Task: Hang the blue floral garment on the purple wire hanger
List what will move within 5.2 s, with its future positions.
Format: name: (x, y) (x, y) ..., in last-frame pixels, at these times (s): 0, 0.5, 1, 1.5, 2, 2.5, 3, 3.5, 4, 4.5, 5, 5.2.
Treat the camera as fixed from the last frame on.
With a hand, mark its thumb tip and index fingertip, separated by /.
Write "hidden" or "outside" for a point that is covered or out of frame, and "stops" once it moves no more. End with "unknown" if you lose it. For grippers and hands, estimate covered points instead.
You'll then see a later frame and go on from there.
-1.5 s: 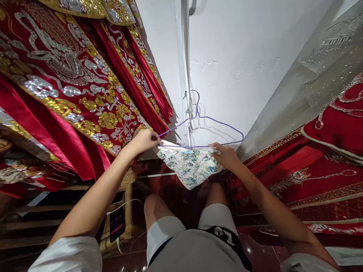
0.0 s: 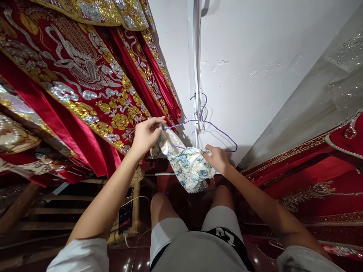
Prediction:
blue floral garment: (190, 166) (207, 160) (216, 160) (214, 164) (216, 191) (175, 192) (185, 165) (202, 159) (197, 149) (197, 149) (194, 151) (195, 155)
purple wire hanger: (200, 131) (206, 128) (206, 130) (207, 123) (207, 152) (170, 159) (184, 127) (197, 128) (193, 124) stops
left hand: (158, 130)/(167, 123) (181, 131)/(188, 130) (195, 128)/(196, 120) (200, 117)/(204, 114) (201, 146)/(198, 151) (174, 149)/(173, 158) (181, 108)/(177, 116) (186, 128)/(188, 120) (188, 157)/(186, 153) (196, 169)/(195, 171) (199, 174)/(198, 176) (193, 151)/(194, 143)
right hand: (203, 153)/(202, 152) (239, 149)/(241, 133) (227, 131)/(219, 140) (228, 129)/(226, 134) (213, 176)/(226, 177) (188, 140)/(185, 136) (208, 119)/(210, 121) (226, 141)/(228, 136) (194, 150)/(194, 157) (194, 165)/(194, 172) (196, 126)/(198, 133) (196, 134)/(197, 142)

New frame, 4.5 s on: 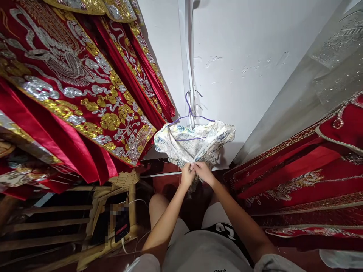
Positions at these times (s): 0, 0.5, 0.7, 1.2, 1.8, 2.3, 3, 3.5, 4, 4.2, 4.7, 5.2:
blue floral garment: (195, 147) (191, 150) (194, 153) (189, 150) (201, 158) (190, 181) (190, 165) (202, 162) (194, 167) (190, 166) (201, 156) (208, 158)
purple wire hanger: (192, 123) (192, 123) (192, 123) (192, 123) (192, 123) (192, 123) (192, 123) (192, 123) (201, 127) (201, 127) (200, 124) (195, 125)
left hand: (194, 168)/(193, 170) (197, 172)/(196, 174) (191, 149)/(191, 141) (147, 123)/(150, 126) (173, 160)/(172, 164) (191, 165)/(192, 157) (163, 170)/(159, 168) (171, 168)/(165, 165) (162, 172)/(158, 169) (169, 145)/(167, 147) (172, 141)/(172, 135) (177, 121)/(177, 126)
right hand: (192, 164)/(192, 171) (193, 123)/(195, 131) (194, 132)/(195, 140) (195, 152)/(197, 160) (202, 170)/(205, 179) (188, 151)/(184, 161) (204, 139)/(199, 139) (218, 140)/(214, 140) (211, 142)/(209, 143) (208, 146)/(206, 147) (234, 132)/(230, 125) (215, 122)/(214, 130)

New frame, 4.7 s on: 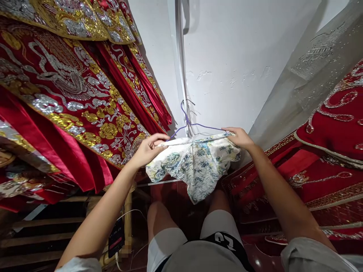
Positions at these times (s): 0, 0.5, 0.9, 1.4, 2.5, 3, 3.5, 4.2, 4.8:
blue floral garment: (196, 162) (202, 163) (195, 166) (199, 179) (185, 162) (188, 156) (183, 160) (191, 157) (188, 159)
purple wire hanger: (193, 131) (187, 132) (181, 130) (178, 141) (194, 123) (187, 131) stops
left hand: (167, 147)/(167, 142) (172, 129)/(173, 133) (174, 125)/(174, 126) (176, 138)/(177, 141) unknown
right hand: (227, 137)/(224, 131) (207, 129)/(207, 136) (187, 133)/(189, 135) (184, 147)/(185, 147) (207, 120)/(210, 129) (200, 154)/(201, 155) (192, 169)/(194, 180) (191, 132)/(191, 139) (192, 149)/(192, 155)

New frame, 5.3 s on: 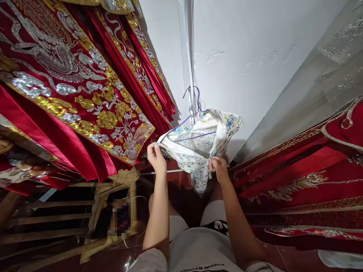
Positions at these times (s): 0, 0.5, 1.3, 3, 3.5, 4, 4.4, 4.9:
blue floral garment: (200, 151) (199, 153) (199, 176) (208, 158) (201, 155) (221, 190) (193, 198) (165, 195)
purple wire hanger: (193, 124) (193, 124) (193, 124) (200, 125) (200, 119) (200, 152) (171, 149) (169, 143)
right hand: (210, 161)/(211, 168) (195, 166)/(197, 174) (198, 153)/(196, 151) (233, 130)/(230, 137) (229, 122)/(221, 126) (207, 165)/(209, 162) (174, 143)/(169, 136) (180, 133)/(181, 138)

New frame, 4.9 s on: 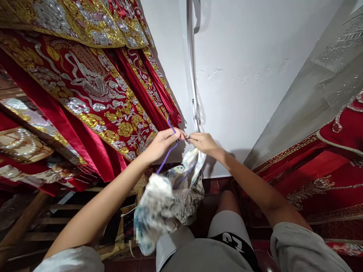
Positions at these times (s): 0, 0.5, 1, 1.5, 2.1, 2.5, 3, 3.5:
blue floral garment: (171, 196) (197, 161) (196, 159) (198, 153) (197, 154) (200, 154) (197, 153) (196, 152)
purple wire hanger: (175, 149) (187, 128) (192, 130) stops
left hand: (182, 136)/(183, 142) (175, 128)/(179, 126) (181, 140)/(179, 133) (189, 149)/(186, 154) (193, 163)/(192, 164) (196, 175)/(197, 173) (197, 165)/(198, 168) (198, 172)/(196, 168)
right hand: (185, 140)/(186, 144) (197, 115)/(203, 123) (211, 129)/(212, 129) (204, 161)/(203, 160) (199, 164)/(199, 169) (197, 174)/(197, 178) (200, 154)/(203, 164) (198, 163)/(199, 171)

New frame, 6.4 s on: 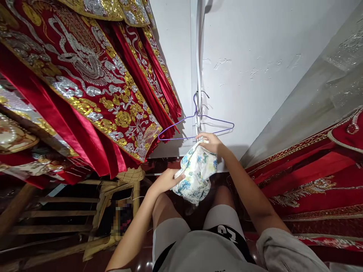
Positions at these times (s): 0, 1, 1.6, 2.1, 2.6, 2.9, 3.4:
blue floral garment: (196, 174) (204, 159) (211, 157) (202, 159) (179, 198) (199, 167) (200, 152)
purple wire hanger: (197, 125) (206, 125) (203, 126) (189, 121) (200, 146) (214, 129) (208, 121)
left hand: (187, 176)/(181, 183) (176, 139)/(180, 139) (185, 120)/(189, 120) (182, 111)/(176, 121) (199, 129)/(197, 144) (191, 131)/(193, 129) (175, 120)/(174, 120)
right hand: (201, 145)/(196, 141) (235, 134)/(241, 118) (220, 133)/(222, 137) (197, 131)/(200, 136) (201, 138)/(194, 140) (221, 123)/(218, 123) (218, 115)/(216, 114)

